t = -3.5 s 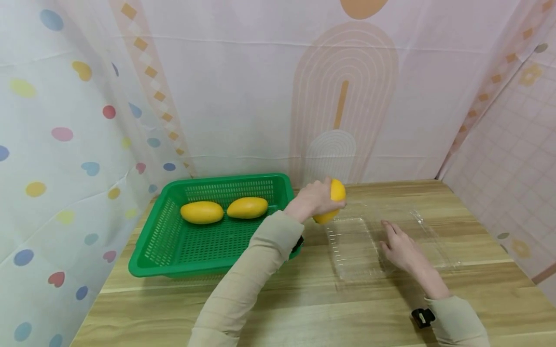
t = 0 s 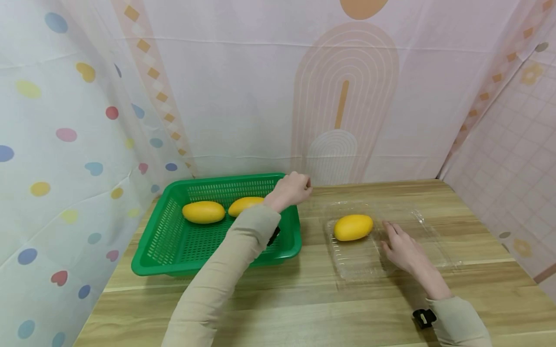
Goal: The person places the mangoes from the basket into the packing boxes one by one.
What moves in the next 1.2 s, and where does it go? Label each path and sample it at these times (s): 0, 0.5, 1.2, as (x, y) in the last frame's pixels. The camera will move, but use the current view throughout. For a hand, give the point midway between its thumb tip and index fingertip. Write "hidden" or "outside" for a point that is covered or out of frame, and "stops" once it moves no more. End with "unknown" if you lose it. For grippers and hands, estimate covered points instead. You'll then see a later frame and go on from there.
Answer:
left hand: (297, 189) (264, 191) (248, 201)

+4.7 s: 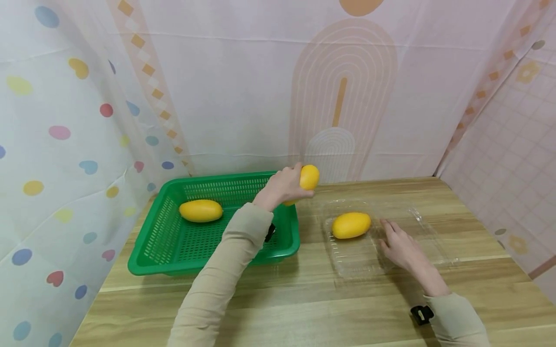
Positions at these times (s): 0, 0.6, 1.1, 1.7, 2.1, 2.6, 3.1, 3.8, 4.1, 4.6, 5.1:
yellow mango: hidden (328, 194) (339, 203) (340, 212) (342, 213) (345, 220) (345, 222) (341, 233) (338, 230) stops

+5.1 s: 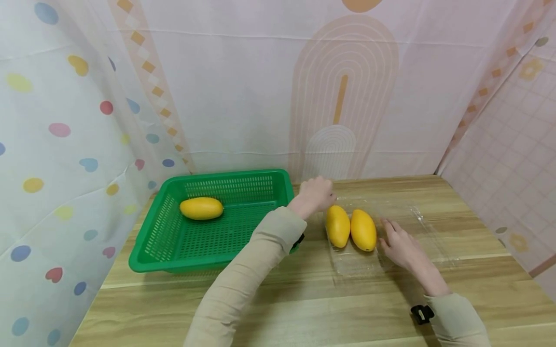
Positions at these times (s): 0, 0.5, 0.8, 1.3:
left hand: (316, 196) (299, 191) (287, 189) (257, 190)

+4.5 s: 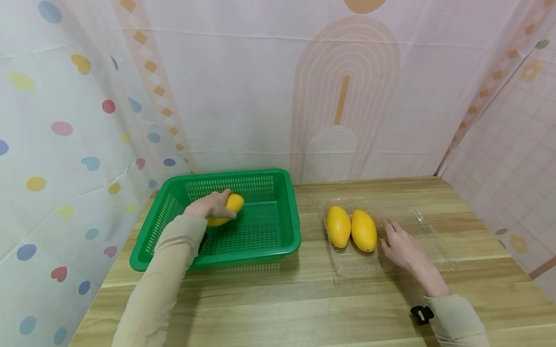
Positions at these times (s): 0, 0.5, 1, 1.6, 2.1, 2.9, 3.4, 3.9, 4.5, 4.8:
yellow mango: (225, 209) (243, 201) (268, 198) (308, 213) (345, 234) (358, 247) (362, 257) stops
left hand: (223, 203) (240, 196) (263, 196) (300, 211) (332, 232) (351, 245) (353, 247) (336, 236) (319, 227) (316, 228)
right hand: (368, 228) (368, 227) (368, 228) (368, 227) (367, 228) (368, 228) (368, 228) (367, 228) (387, 222) (400, 228)

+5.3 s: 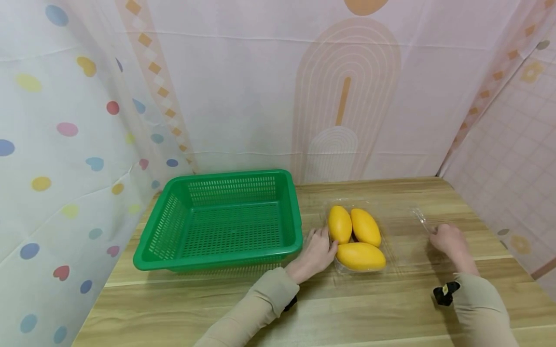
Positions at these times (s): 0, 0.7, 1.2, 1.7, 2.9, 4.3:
clear plastic clamshell box: (384, 238) (384, 233) (379, 230) (368, 232) (359, 235) (359, 236)
left hand: (320, 234) (319, 232) (320, 237) (319, 247) (324, 271) (321, 238)
right hand: (419, 237) (436, 211) (416, 191) (377, 204) (363, 213) unknown

